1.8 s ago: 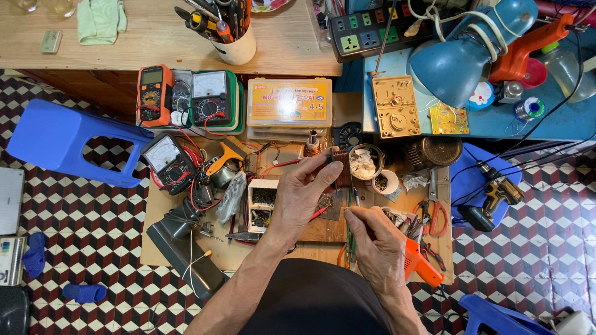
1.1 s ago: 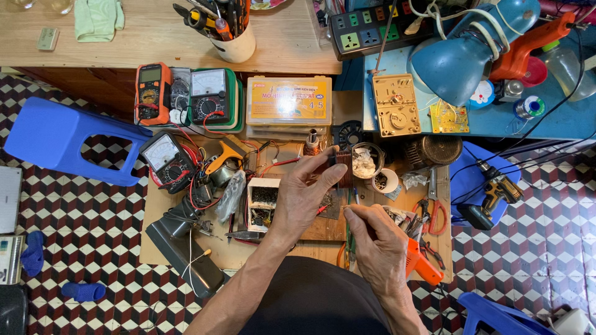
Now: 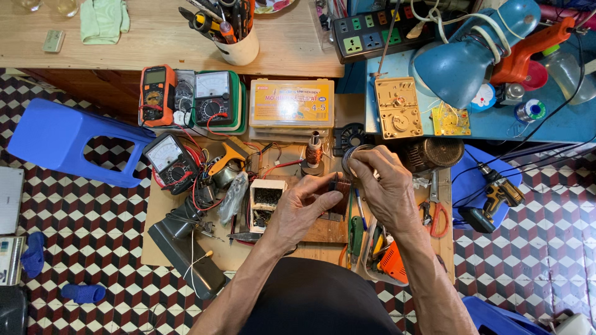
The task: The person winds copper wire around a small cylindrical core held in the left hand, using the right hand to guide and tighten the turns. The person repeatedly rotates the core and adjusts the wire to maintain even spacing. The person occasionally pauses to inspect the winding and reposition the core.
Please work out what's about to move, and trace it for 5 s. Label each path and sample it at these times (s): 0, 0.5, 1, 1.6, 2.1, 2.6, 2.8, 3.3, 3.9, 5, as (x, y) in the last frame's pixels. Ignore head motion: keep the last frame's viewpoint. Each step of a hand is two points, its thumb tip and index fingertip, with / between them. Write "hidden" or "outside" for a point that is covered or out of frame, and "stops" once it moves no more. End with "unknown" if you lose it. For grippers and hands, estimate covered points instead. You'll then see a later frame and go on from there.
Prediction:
small dark bobbin wound with copper wire: (338, 197) (335, 174) (337, 175) (336, 174) (330, 180) (321, 213) (316, 215) (343, 198) (348, 199) (352, 198)
left hand: (337, 198)/(339, 176) (330, 175)/(329, 158) (333, 175)/(333, 158) (333, 175)/(329, 157) (337, 190)/(330, 163) (319, 226)/(323, 200) (313, 227)/(318, 200) (337, 206)/(344, 179) (344, 202)/(348, 183) (346, 203)/(352, 182)
right hand: (353, 164)/(354, 160) (339, 207)/(337, 207) (341, 209)/(338, 208) (340, 208)/(338, 207) (341, 213)/(334, 212) (347, 213)/(341, 205) (367, 179)/(364, 167) (383, 115)/(386, 112) (384, 117)/(386, 112) (375, 128)/(375, 127)

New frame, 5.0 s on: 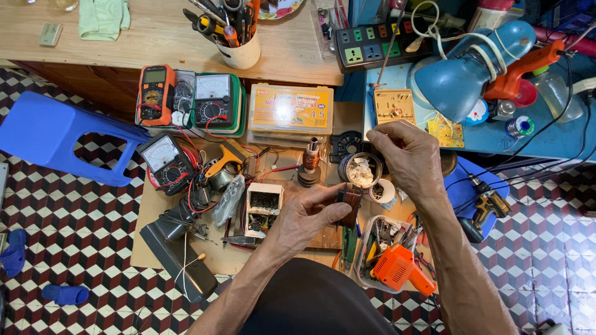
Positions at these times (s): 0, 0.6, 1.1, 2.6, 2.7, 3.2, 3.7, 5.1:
small dark bobbin wound with copper wire: (349, 206) (344, 176) (344, 176) (334, 206) (334, 206) (325, 175) (328, 177) (304, 212)
left hand: (343, 210)/(349, 189) (341, 176)/(338, 159) (342, 177)/(336, 157) (331, 208)/(333, 185) (332, 208)/(334, 184) (321, 172)/(318, 160) (324, 176)/(321, 160) (298, 223)/(304, 195)
right hand: (373, 137)/(373, 136) (347, 216)/(345, 212) (351, 221)/(348, 216) (346, 176)/(346, 171) (346, 177)/(346, 174) (332, 214)/(330, 210) (334, 213)/(333, 210) (340, 187)/(341, 178)

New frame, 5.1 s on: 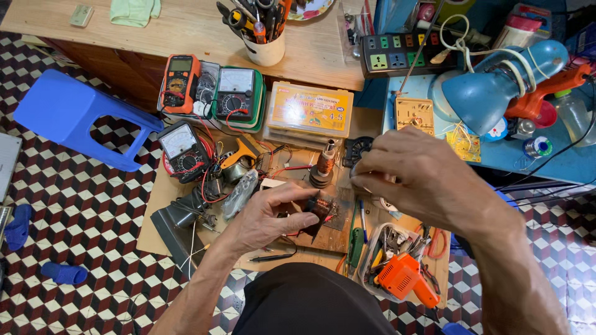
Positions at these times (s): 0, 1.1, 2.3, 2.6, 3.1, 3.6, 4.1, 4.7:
small dark bobbin wound with copper wire: (319, 210) (374, 191) (382, 174) (383, 172) (360, 174) (347, 207) stops
left hand: (312, 221)/(319, 194) (370, 196)/(377, 171) (380, 172)/(376, 154) (383, 172)/(377, 153) (361, 186)/(361, 161) (347, 209)/(349, 186) (346, 210)/(349, 190) (348, 209)/(351, 192)
right hand: (359, 188)/(361, 180) (394, 144)/(395, 143) (375, 216)/(372, 213) (374, 217)/(374, 216) (388, 214)/(382, 217) (375, 165)/(376, 159) stops

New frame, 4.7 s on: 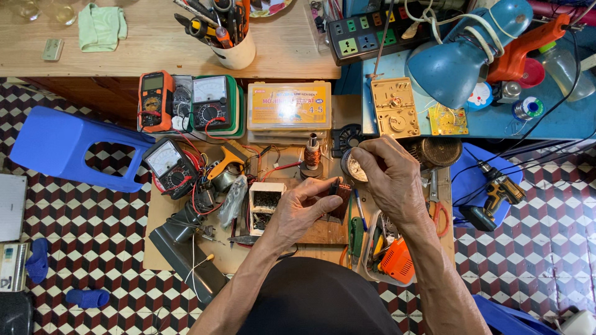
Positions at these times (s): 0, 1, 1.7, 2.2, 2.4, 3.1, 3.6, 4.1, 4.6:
small dark bobbin wound with copper wire: (340, 200) (339, 201) (341, 180) (344, 176) (343, 176) (338, 176) (335, 177) (330, 187) (324, 194)
left hand: (336, 202)/(339, 184) (338, 204)/(339, 184) (330, 176)/(340, 173) (335, 175)/(337, 168) (333, 175)/(331, 169) (327, 177)/(331, 174) (328, 179)/(322, 172) (331, 199)/(330, 175) (332, 205)/(329, 184)
right hand: (356, 153)/(357, 151) (356, 154)/(356, 153) (348, 199)/(342, 193) (366, 193)/(358, 188) (364, 193)/(358, 188) (359, 192)/(353, 189) (353, 190)/(350, 186) (350, 197)/(347, 192) (341, 195)/(339, 189)

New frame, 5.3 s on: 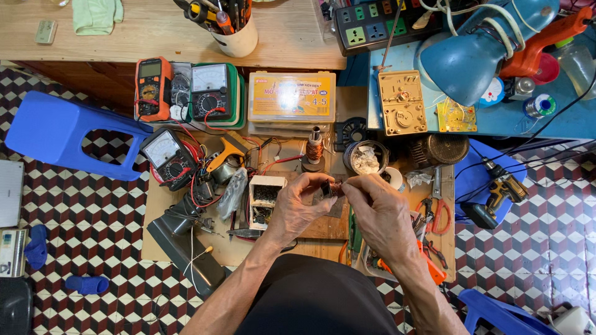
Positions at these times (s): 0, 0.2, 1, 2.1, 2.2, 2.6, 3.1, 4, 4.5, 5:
small dark bobbin wound with copper wire: (333, 189) (334, 189) (337, 192) (335, 176) (336, 174) (338, 159) (346, 144) (338, 197) (339, 189) (338, 190)
left hand: (334, 202)/(330, 183) (336, 204)/(332, 184) (336, 203)/(335, 182) (335, 183)/(333, 172) (338, 182)/(335, 170) (333, 162)/(334, 148) (339, 148)/(343, 131) (333, 198)/(335, 176) stops
right hand: (348, 189)/(345, 187) (349, 180)/(348, 182) (351, 164)/(351, 164) (342, 191)/(341, 189) (345, 192)/(345, 190) (346, 208)/(345, 205) (353, 195)/(350, 189) (354, 144)/(348, 138) (356, 153)/(354, 143) (354, 149)/(353, 140)

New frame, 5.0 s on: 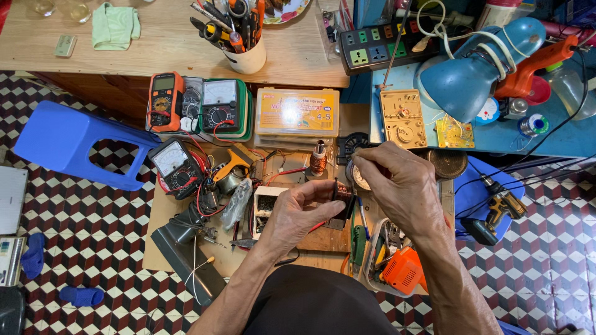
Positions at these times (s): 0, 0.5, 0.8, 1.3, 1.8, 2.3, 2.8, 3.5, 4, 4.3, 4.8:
small dark bobbin wound with copper wire: (342, 201) (335, 168) (348, 166) (348, 160) (346, 163) (347, 171) (336, 192) (333, 194) (329, 178) (325, 161) (322, 150)
left hand: (339, 208)/(338, 187) (337, 174)/(332, 156) (341, 166)/(341, 151) (341, 165)/(343, 148) (339, 167)/(340, 151) (339, 170)/(343, 154) (331, 193)/(331, 174) (331, 201)/(330, 180) (331, 183)/(329, 166) (321, 164)/(320, 155) (317, 149)/(317, 139)
right hand: (358, 161)/(357, 153) (355, 198)/(355, 195) (364, 209)/(359, 204) (356, 207)/(353, 203) (356, 208)/(351, 203) (356, 191)/(347, 191) (347, 165)/(344, 160) (347, 175)/(351, 167) (345, 190)/(348, 186) (350, 209)/(347, 205) (353, 219)/(348, 215)

